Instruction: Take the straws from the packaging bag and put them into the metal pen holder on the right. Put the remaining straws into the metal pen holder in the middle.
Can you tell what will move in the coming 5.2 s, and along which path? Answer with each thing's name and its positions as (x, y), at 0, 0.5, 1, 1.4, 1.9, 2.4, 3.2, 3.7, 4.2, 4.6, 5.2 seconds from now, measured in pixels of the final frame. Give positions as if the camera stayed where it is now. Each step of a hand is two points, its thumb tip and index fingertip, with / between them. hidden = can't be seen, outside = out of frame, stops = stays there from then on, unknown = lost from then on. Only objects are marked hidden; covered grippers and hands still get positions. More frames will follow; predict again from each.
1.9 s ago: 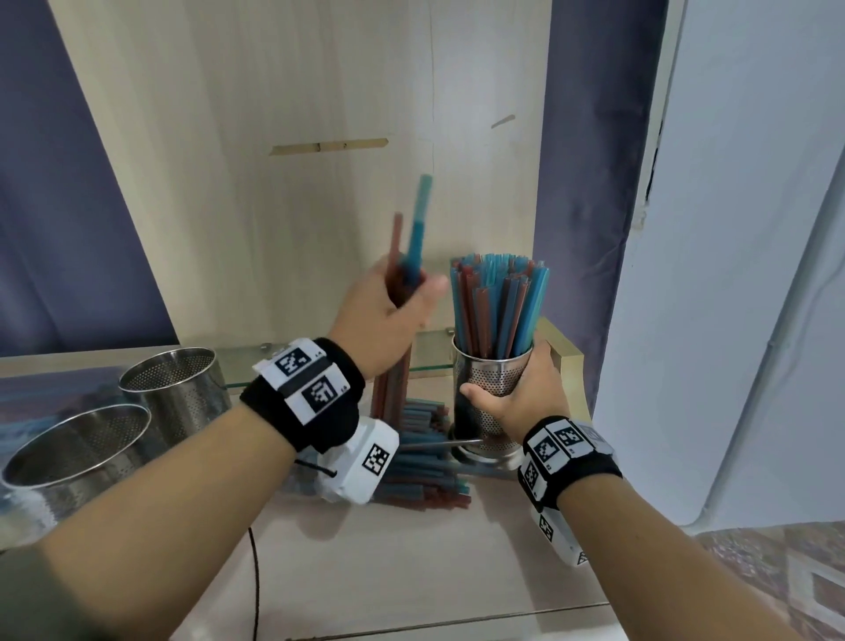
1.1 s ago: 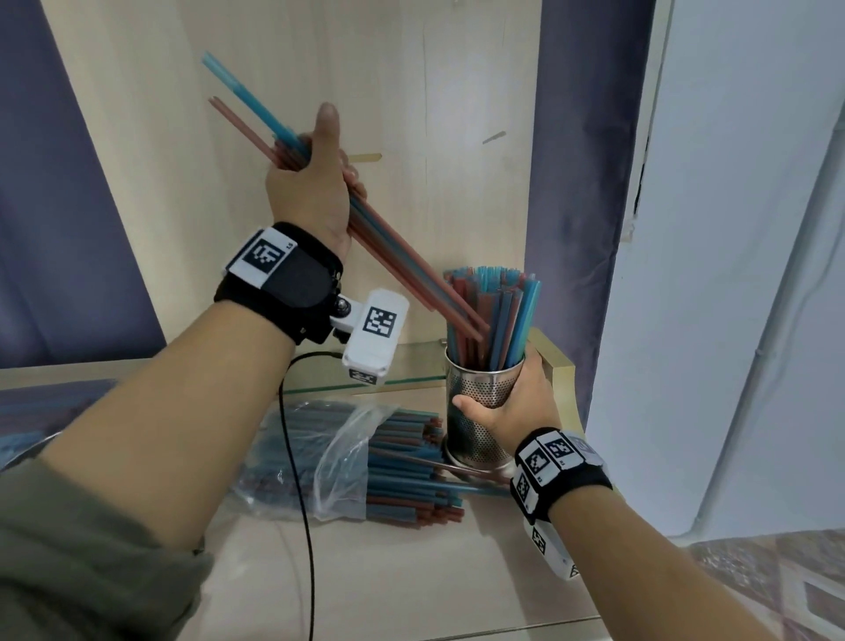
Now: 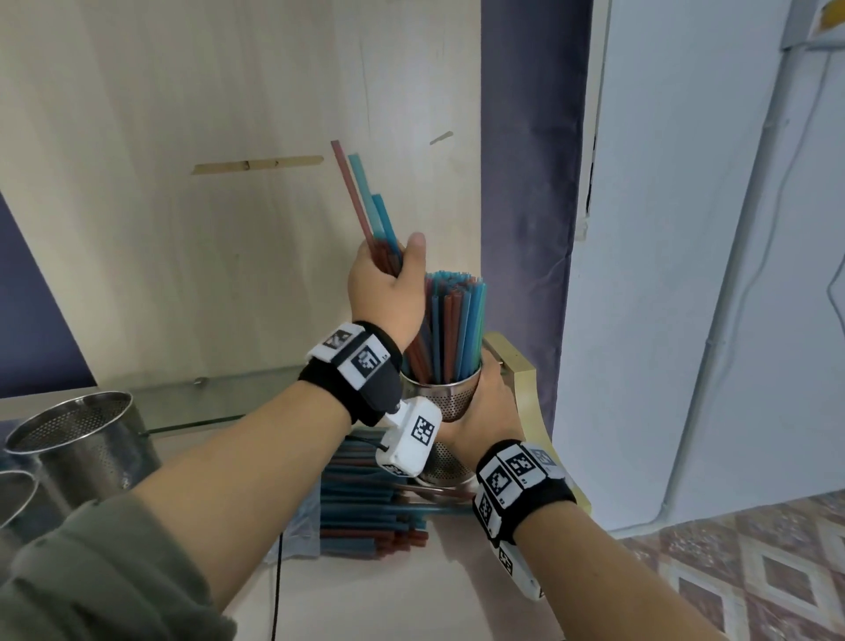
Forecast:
small bunch of red and blue straws: (403, 311) (416, 351) (420, 364) hidden hidden hidden hidden hidden hidden hidden hidden
single red straw: hidden hidden hidden (374, 376) (299, 234) (400, 348) hidden hidden hidden hidden hidden
left hand: (417, 230)/(409, 253) (431, 268)/(352, 192) (389, 251)/(379, 229) (392, 375)/(389, 360) (318, 227)/(337, 230) (408, 327)/(356, 243) (260, 441)/(237, 374) (66, 493)/outside (285, 556)/(284, 456) (302, 545)/(293, 453) (1, 523)/outside
right hand: (401, 410)/(469, 346) (409, 414)/(468, 351) (409, 415)/(470, 352) (408, 414)/(468, 351) (408, 415)/(469, 352) (408, 414)/(467, 352) (445, 406)/(489, 350) (429, 440)/(469, 454) (467, 505)/(468, 487) (394, 485)/(398, 476) (142, 517)/(148, 456)

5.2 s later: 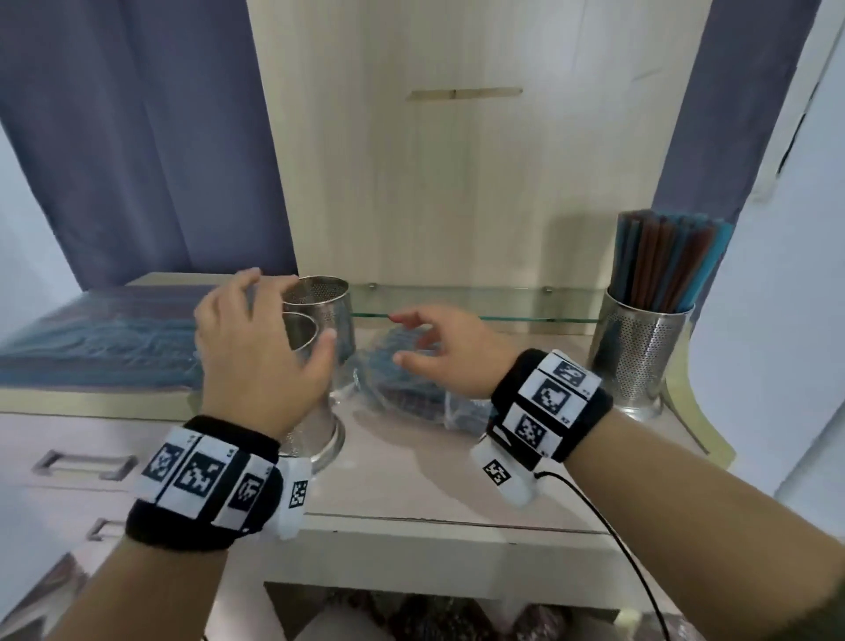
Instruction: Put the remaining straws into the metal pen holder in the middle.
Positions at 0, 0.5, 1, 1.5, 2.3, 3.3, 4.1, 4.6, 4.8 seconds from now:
perforated metal pen holder: (298, 397) (260, 421) (581, 409) (681, 404) (687, 408) (695, 410) (700, 408) stops
bunch of mostly blue straws: hidden hidden hidden hidden hidden (478, 381) (514, 296) (518, 208) (531, 161)
left hand: (333, 332)/(294, 284) (289, 432)/(261, 333) (450, 403)/(455, 351) (494, 447)/(496, 356) (525, 423)/(514, 370) (517, 405)/(512, 381) (546, 291)/(535, 287) (559, 157)/(546, 168) (560, 90)/(556, 114)
right hand: (394, 356)/(390, 318) (251, 402)/(306, 325) (558, 370)/(588, 307) (651, 377)/(696, 331) (664, 394)/(714, 333) (666, 399)/(720, 333) (676, 402)/(721, 331) (692, 400)/(725, 332) (679, 406)/(723, 332)

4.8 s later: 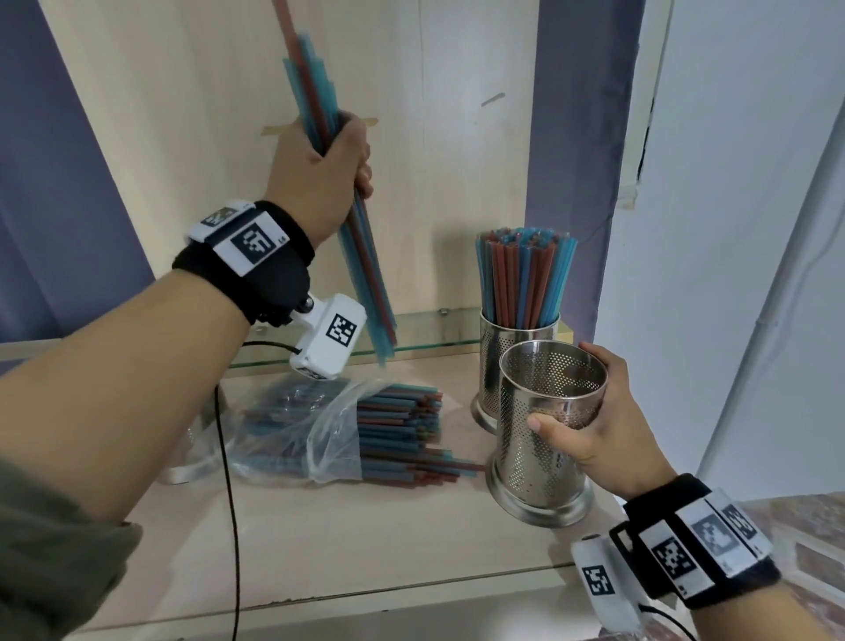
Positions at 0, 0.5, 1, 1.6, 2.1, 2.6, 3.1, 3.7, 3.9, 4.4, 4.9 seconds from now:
bunch of mostly blue straws: (343, 198) (477, 237) (525, 346) (540, 361) stops
bunch of red and blue straws: hidden hidden hidden hidden hidden (379, 421) (388, 410) (396, 360) (402, 317) (360, 274) (381, 191)
left hand: (359, 124)/(359, 148) (483, 128)/(481, 184) (575, 312)/(557, 328) (421, 398)/(403, 372) (395, 483)/(399, 404) (395, 447)/(395, 425) (413, 415)/(404, 404) (422, 361)/(415, 351) (425, 318)/(424, 313) (374, 209)/(368, 224) (348, 67)/(349, 103)

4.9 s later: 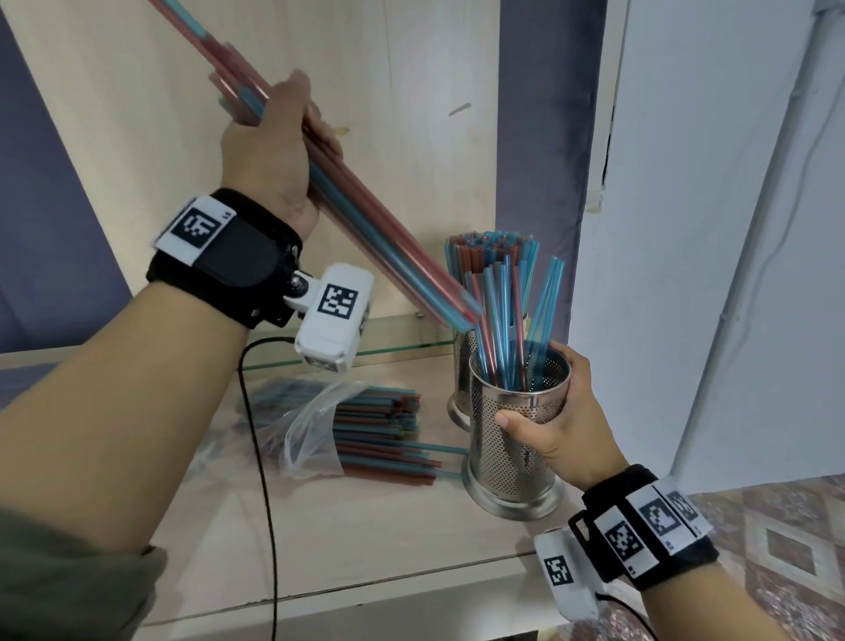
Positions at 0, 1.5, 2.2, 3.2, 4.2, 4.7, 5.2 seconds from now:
perforated metal pen holder: (516, 432) (519, 432) (521, 438) (336, 466) (250, 463) (255, 460) (255, 458)
bunch of red and blue straws: (346, 198) (502, 335) (512, 350) hidden hidden hidden hidden
left hand: (310, 82)/(311, 117) (526, 252)/(503, 236) (574, 340)/(541, 227) (336, 468)/(338, 364) (261, 475)/(213, 367) (267, 469)/(218, 364) (269, 468)/(219, 363)
right hand: (492, 425)/(539, 344) (497, 421)/(543, 343) (500, 421)/(545, 345) (321, 417)/(365, 350) (364, 412)/(359, 371) (353, 469)/(358, 406) (359, 436)/(366, 415)

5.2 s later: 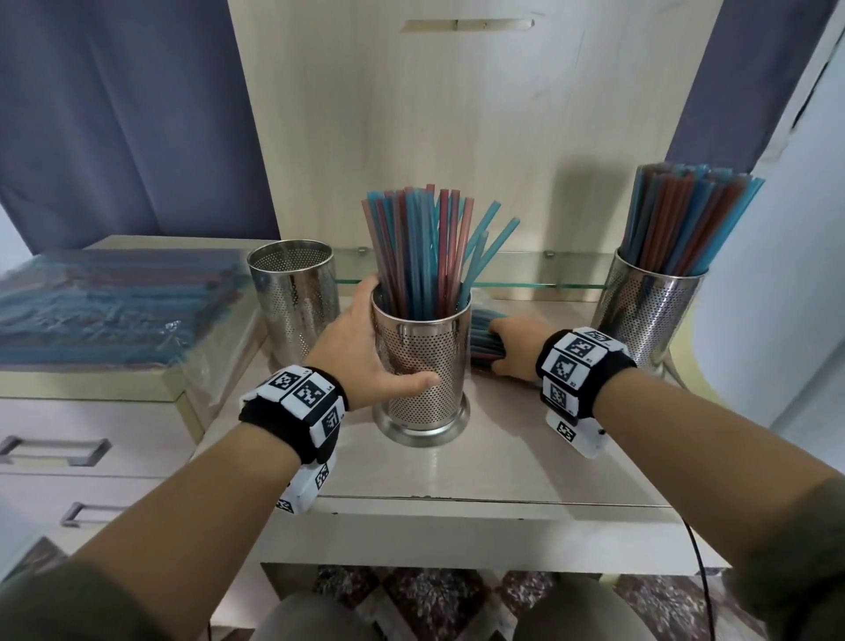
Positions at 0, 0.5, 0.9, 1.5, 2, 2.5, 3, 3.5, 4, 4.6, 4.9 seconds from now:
bunch of mostly red straws: hidden hidden hidden hidden (499, 346) (498, 340) (524, 337) (564, 339) (617, 270) (564, 85) outside
right hand: (492, 365)/(496, 347) (507, 356)/(505, 336) (488, 359)/(490, 331) (507, 372)/(510, 321) (513, 402)/(507, 333) (512, 373)/(518, 353) (558, 367)/(562, 351) (623, 382)/(628, 373) (644, 343)/(644, 339) (537, 194)/(534, 200) (466, 73)/(470, 77)

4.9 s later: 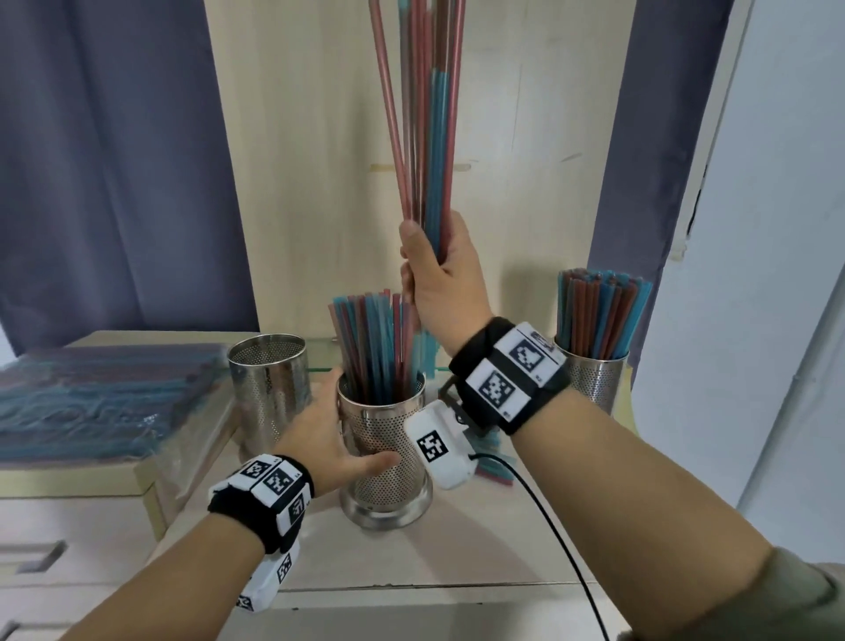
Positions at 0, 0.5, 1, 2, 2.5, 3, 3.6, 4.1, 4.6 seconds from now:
perforated metal pen holder: (384, 451) (381, 452) (382, 453) (382, 453) (379, 454) (381, 454) (386, 451) (555, 460) (603, 455)
bunch of mostly red straws: (426, 165) (420, 204) (415, 281) (374, 370) hidden hidden hidden hidden hidden
left hand: (405, 462)/(362, 362) (402, 461)/(361, 362) (401, 456)/(355, 359) (399, 455)/(360, 366) (398, 453)/(358, 360) (403, 456)/(357, 360) (404, 468)/(371, 369) (399, 457)/(387, 403) (480, 460)/(483, 410)
right hand: (406, 222)/(409, 225) (394, 237)/(406, 234) (389, 309)/(400, 311) (360, 371)/(401, 371) (311, 365)/(405, 263) (362, 335)/(416, 290) (379, 434)/(391, 376) (536, 429)/(559, 365) (601, 431)/(617, 365)

